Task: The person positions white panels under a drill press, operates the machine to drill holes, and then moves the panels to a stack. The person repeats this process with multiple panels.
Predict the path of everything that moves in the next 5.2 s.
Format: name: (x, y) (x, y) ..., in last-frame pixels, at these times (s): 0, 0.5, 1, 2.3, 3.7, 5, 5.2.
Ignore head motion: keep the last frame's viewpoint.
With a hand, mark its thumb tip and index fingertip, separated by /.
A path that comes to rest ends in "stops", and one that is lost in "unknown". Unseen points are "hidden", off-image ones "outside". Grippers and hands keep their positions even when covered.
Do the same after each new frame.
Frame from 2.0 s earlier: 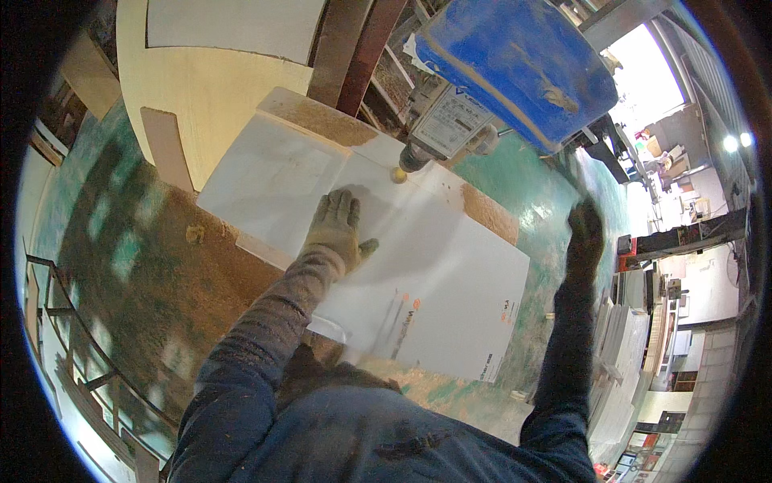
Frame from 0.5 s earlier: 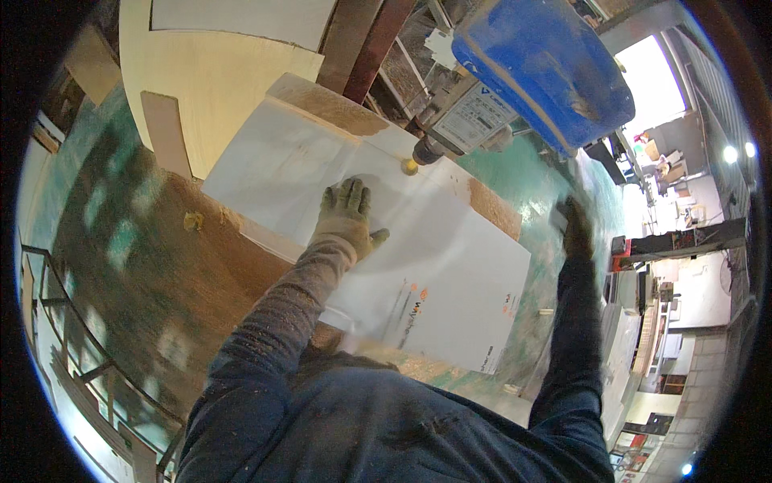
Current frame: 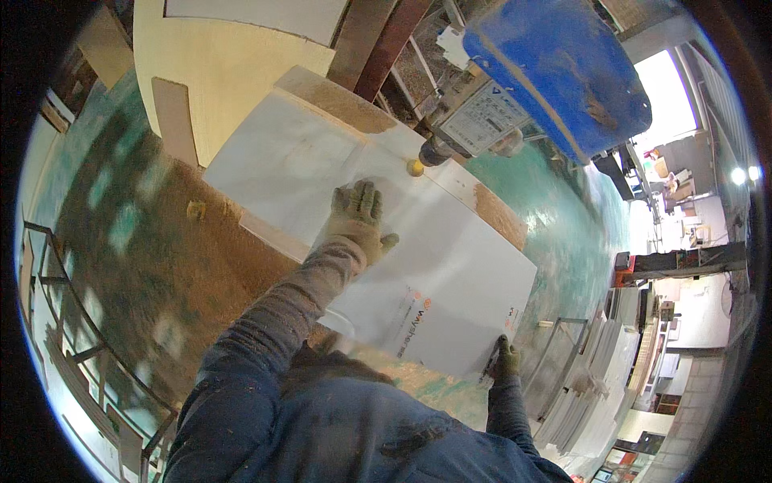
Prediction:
white panel with printed film: (427, 268) (426, 267) (426, 267) (432, 266) (426, 266) (420, 269) (405, 262)
metal drill press feed lever with black knob: hidden hidden hidden (538, 180) (491, 178) (559, 129) (559, 129)
left hand: (390, 237)/(374, 191) (395, 237)/(377, 192) (393, 236)/(375, 190) (393, 234)/(376, 189) (388, 230)/(373, 186) (370, 217)/(357, 176) (360, 217)/(355, 181)
right hand: (503, 335)/(498, 342) (503, 337)/(500, 343) (503, 337)/(499, 342) (529, 203)/(530, 207) (479, 187)/(484, 180) (480, 362)/(472, 366) (461, 355)/(454, 357)

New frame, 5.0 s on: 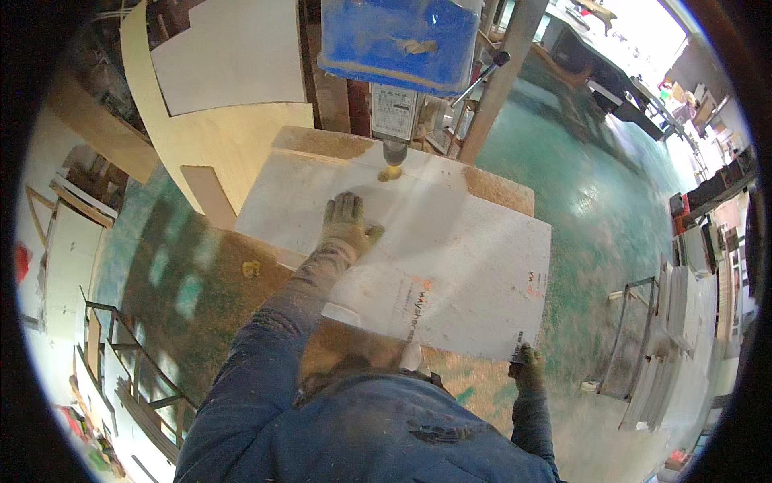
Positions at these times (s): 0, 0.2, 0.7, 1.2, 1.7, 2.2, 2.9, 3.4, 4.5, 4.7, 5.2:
white panel with printed film: (434, 263) (418, 261) (330, 229) (328, 228) (327, 228) (329, 227) (325, 229) (318, 231) (308, 236) stops
metal drill press feed lever with black knob: (479, 80) (479, 80) (479, 80) (479, 80) (479, 80) (479, 80) (479, 80) (479, 80) (456, 142) (464, 142) (462, 152)
left hand: (375, 229)/(356, 198) (368, 232)/(356, 203) (356, 232)/(342, 201) (347, 226)/(332, 196) (338, 227)/(325, 197) (342, 230)/(328, 199) (345, 234)/(330, 202) (353, 231)/(336, 199) (361, 234)/(342, 201) stops
right hand: (526, 344)/(521, 350) (501, 340)/(497, 344) (378, 310)/(374, 316) (361, 308)/(359, 307) (358, 313)/(355, 312) (364, 314)/(361, 313) (375, 328)/(380, 330) (510, 73)/(517, 53) (452, 158)/(458, 161) (460, 156)/(464, 159) (451, 167)/(453, 164)

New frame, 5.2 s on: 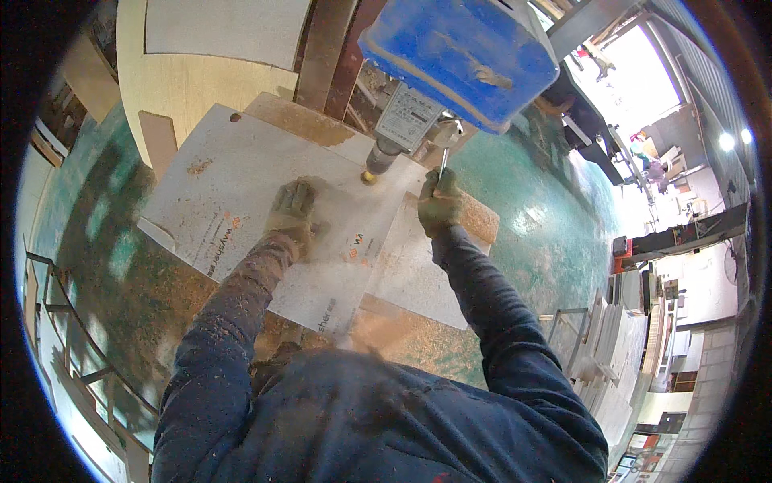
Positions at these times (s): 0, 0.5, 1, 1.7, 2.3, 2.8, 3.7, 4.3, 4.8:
white panel with printed film: (265, 220) (257, 225) (243, 216) (242, 241) (209, 404) (238, 449) outside (104, 451) hidden
left hand: (318, 225)/(304, 187) (313, 223)/(301, 187) (256, 239)/(231, 209) (192, 283)/(199, 266) (189, 457)/(171, 427) (224, 477)/(221, 471) outside outside unknown
right hand: (426, 179)/(428, 176) (468, 168)/(472, 153) (324, 269)/(337, 237) (291, 292)/(311, 260) (287, 441)/(279, 410) (284, 425)/(276, 400) (241, 471)/(247, 462) (143, 442)/(137, 433) (122, 460)/(119, 453)

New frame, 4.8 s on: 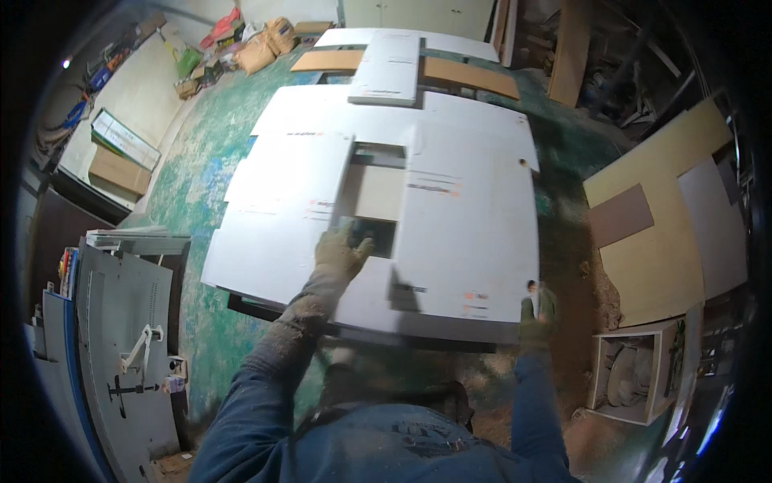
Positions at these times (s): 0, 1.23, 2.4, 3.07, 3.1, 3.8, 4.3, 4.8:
white panel with printed film: (468, 220) (450, 210) hidden hidden hidden hidden hidden hidden
white panel with printed film: (280, 213) (289, 205) (618, 471) (650, 431) (651, 429) (676, 371) (667, 342) (667, 367)
left hand: (364, 243)/(347, 224) (249, 249)/(248, 243) (593, 452)/(591, 435) (627, 401)/(630, 391) (628, 399)/(632, 390) (672, 348)/(667, 338) (667, 332)/(662, 323) (667, 363)/(662, 354)
right hand: (522, 298)/(532, 293) (325, 281)/(354, 280) outside outside outside (651, 407)/(647, 406) (668, 383)/(672, 382) (668, 400)/(671, 399)

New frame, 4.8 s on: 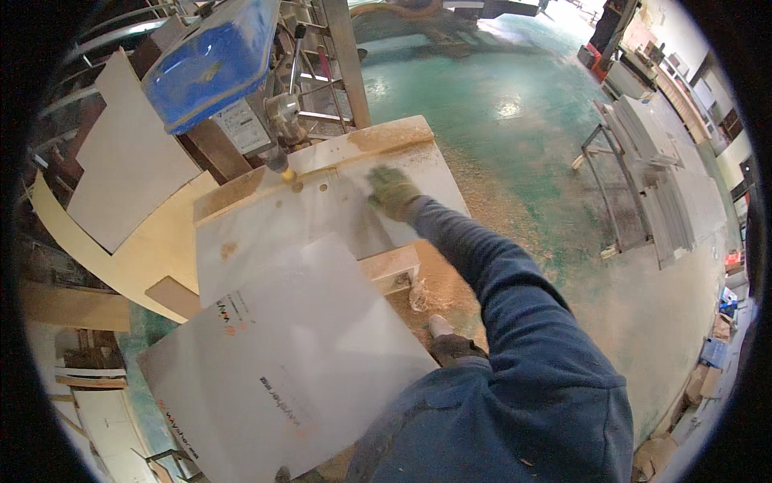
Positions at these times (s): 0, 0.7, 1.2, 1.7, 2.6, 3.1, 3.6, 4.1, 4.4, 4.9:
white panel with printed film: (287, 356) (347, 305) (405, 265) (399, 240) (381, 235) (396, 232) (395, 232) (384, 228) (377, 229) (371, 230)
metal drill press feed lever with black knob: (296, 58) (296, 58) (296, 58) (296, 58) (296, 58) (296, 58) (296, 58) (296, 58) (296, 58) (310, 85)
left hand: (277, 403)/(271, 391) (343, 398)/(335, 380) (397, 351)/(400, 337) (313, 297)/(289, 287) (330, 255)/(299, 242) (341, 240)/(309, 227) (339, 236)/(305, 221) (331, 234)/(295, 218) stops
right hand: (371, 201)/(372, 176) (487, 291)/(486, 293) (527, 269)/(529, 271) (513, 234)/(524, 238) (514, 217)/(516, 222) (522, 213)/(525, 214) (527, 219)/(529, 218) (498, 197)/(515, 184) (375, 46)/(377, 22) (335, 68)/(345, 67)

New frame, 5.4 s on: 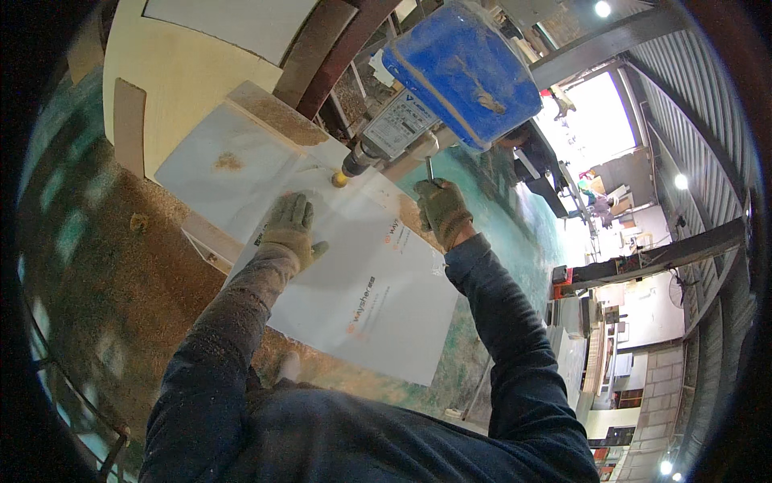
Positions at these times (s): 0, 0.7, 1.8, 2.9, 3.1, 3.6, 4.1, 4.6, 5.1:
white panel with printed film: (352, 277) (352, 279) hidden (248, 214) (245, 206) (248, 207) (252, 211) (256, 210) (250, 207)
metal drill press feed lever with black knob: (429, 173) (419, 180) (478, 138) stops
right hand: (420, 186)/(418, 191) (405, 188)/(404, 193) (447, 318)/(463, 312) (290, 309)/(286, 308) (271, 299)/(269, 300) (269, 299)/(265, 299) (273, 304)/(269, 304) (274, 304)/(270, 301) (276, 309)/(271, 307)

